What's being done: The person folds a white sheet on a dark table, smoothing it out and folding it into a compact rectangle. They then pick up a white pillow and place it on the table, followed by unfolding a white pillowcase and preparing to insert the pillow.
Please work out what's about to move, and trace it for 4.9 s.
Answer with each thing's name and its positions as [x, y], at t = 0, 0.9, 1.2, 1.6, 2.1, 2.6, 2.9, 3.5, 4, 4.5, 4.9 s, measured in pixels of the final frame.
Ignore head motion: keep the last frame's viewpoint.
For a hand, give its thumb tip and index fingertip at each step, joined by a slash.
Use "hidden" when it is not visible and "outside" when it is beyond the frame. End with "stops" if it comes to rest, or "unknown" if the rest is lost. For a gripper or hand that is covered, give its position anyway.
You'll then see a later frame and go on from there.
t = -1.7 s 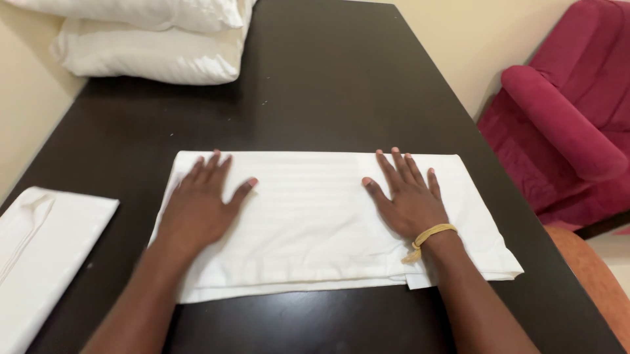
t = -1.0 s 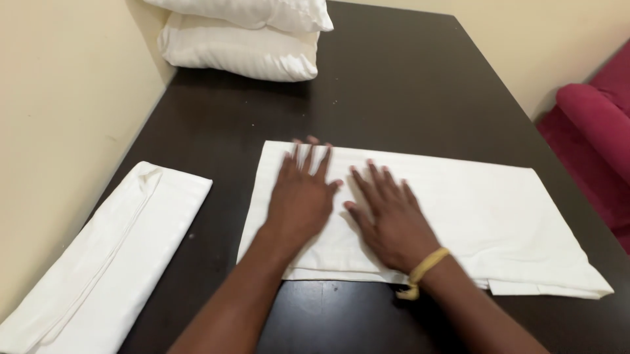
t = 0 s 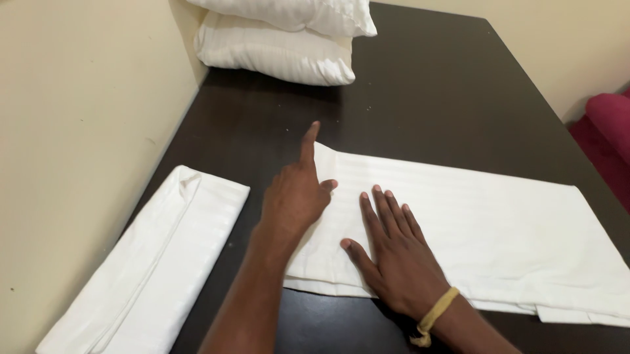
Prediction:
white striped pillowcase: [448, 236] [446, 229] [468, 225] [474, 221] [464, 217] stops
left hand: [335, 185]/[311, 136] [323, 182]/[313, 124] [381, 190]/[363, 126] [398, 190]/[375, 126] [391, 189]/[376, 155] [383, 231]/[359, 158] [354, 299]/[338, 176] [376, 196]/[348, 161] [406, 187]/[378, 152] [410, 189]/[384, 156] [396, 238]/[371, 182]
right hand: [346, 241]/[366, 193] [325, 207]/[350, 167] [425, 146]/[374, 144] [403, 159]/[397, 141] [414, 184]/[434, 127] [380, 194]/[386, 160] [374, 196]/[380, 160] [375, 197]/[381, 160] [376, 198]/[383, 162] [392, 203]/[382, 168] [391, 196]/[381, 165]

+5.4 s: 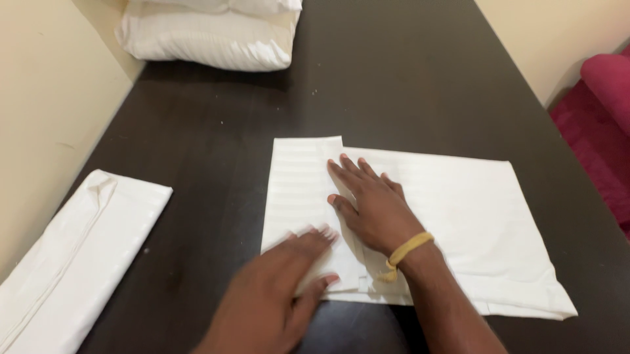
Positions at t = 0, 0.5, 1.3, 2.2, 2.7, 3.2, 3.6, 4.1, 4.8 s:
white striped pillowcase: [413, 221] [413, 221] [413, 221] [407, 229] [359, 238] [368, 236] [370, 228] stops
left hand: [341, 290]/[338, 250] [322, 177]/[307, 143] [349, 214]/[344, 170] [300, 213]/[307, 169] [262, 167]/[266, 115] [333, 185]/[330, 131] [318, 173]/[309, 143] [352, 214]/[326, 160] [337, 251]/[325, 197]
right hand: [336, 196]/[333, 160] [345, 187]/[336, 158] [350, 160]/[355, 136] [322, 190]/[328, 157] [291, 166]/[297, 140] [344, 162]/[358, 135] [355, 182]/[360, 141] [371, 194]/[388, 153] [340, 190]/[350, 155]

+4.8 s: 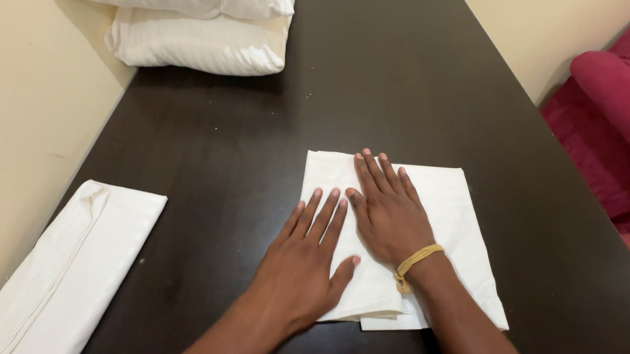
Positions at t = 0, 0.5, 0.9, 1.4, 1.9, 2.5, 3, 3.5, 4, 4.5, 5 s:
white striped pillowcase: [394, 236] [394, 236] [394, 236] [394, 236] [398, 231] [399, 236] [373, 240] [346, 248] [346, 244] [349, 242] [350, 233]
left hand: [354, 257]/[340, 202] [343, 245]/[339, 206] [381, 226]/[350, 171] [415, 232]/[392, 175] [415, 231]/[388, 175] [398, 269]/[376, 187] [383, 318]/[376, 189] [339, 220]/[316, 153] [331, 185]/[313, 138] [351, 185]/[347, 148] [395, 270]/[353, 204]
right hand: [353, 194]/[361, 158] [360, 187]/[360, 158] [389, 190]/[393, 153] [447, 195]/[487, 171] [453, 193]/[472, 197] [446, 192]/[437, 178] [393, 184]/[400, 141] [347, 210]/[368, 161] [340, 224]/[330, 201] [374, 226]/[352, 216] [367, 205]/[342, 176]

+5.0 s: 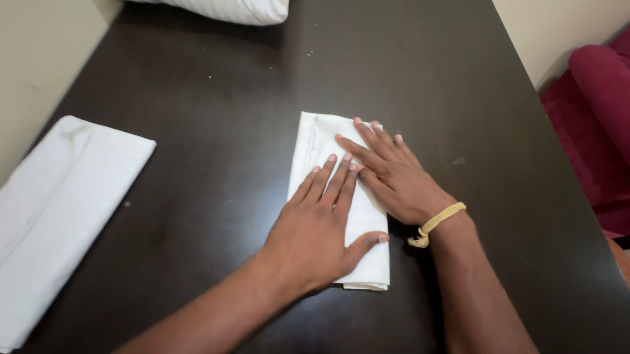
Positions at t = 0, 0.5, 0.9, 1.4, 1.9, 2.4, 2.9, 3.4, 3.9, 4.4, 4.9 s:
white striped pillowcase: [343, 197] [343, 197] [339, 205] [326, 221] [329, 219] [265, 213] [157, 176] [127, 155] [151, 189] [166, 187] [166, 187]
left hand: [381, 233]/[346, 167] [375, 255]/[354, 220] [367, 273]/[359, 207] [370, 336]/[344, 238] [317, 295]/[317, 288] [168, 317]/[33, 253] outside outside outside [46, 249]/outside outside
right hand: [360, 171]/[337, 140] [330, 174]/[309, 148] [341, 166]/[335, 130] [322, 184]/[314, 152] [387, 179]/[409, 152] [276, 157]/[287, 134] outside outside [17, 101]/[45, 92] outside outside

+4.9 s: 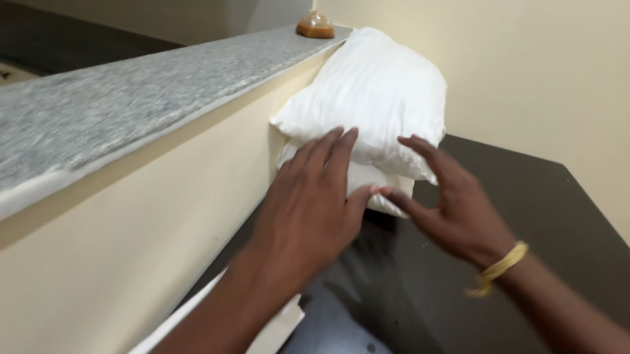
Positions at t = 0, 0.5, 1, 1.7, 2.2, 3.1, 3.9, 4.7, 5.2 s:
white pillow: [369, 98] [386, 113] [385, 104] [388, 137] [411, 260] outside outside outside outside
left hand: [371, 187]/[347, 132] [383, 179]/[370, 103] [361, 163]/[364, 116] [372, 218]/[385, 176] outside [377, 290]/[338, 239] outside outside/[384, 350] outside
right hand: [388, 193]/[407, 134] [396, 178]/[429, 138] [395, 179]/[418, 139] [440, 249]/[453, 205] outside outside outside outside outside

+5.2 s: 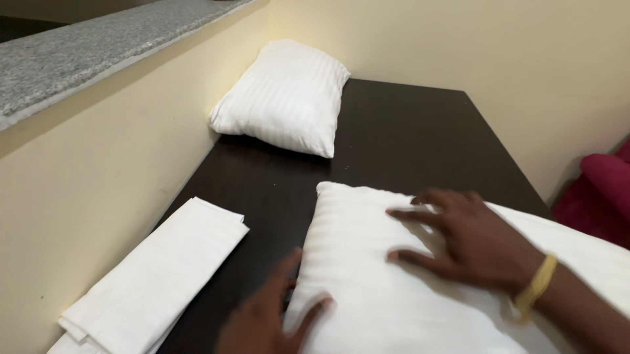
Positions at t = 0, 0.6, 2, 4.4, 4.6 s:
white striped pillowcase: [156, 273] [139, 281] [373, 206] [471, 225] [457, 259]
left hand: [326, 301]/[291, 253] [203, 258]/[197, 248] [400, 268]/[399, 212] [256, 192]/[271, 156] [302, 245]/[307, 192]
right hand: [395, 256]/[384, 207] [336, 243]/[338, 235] [453, 172]/[457, 167] unknown

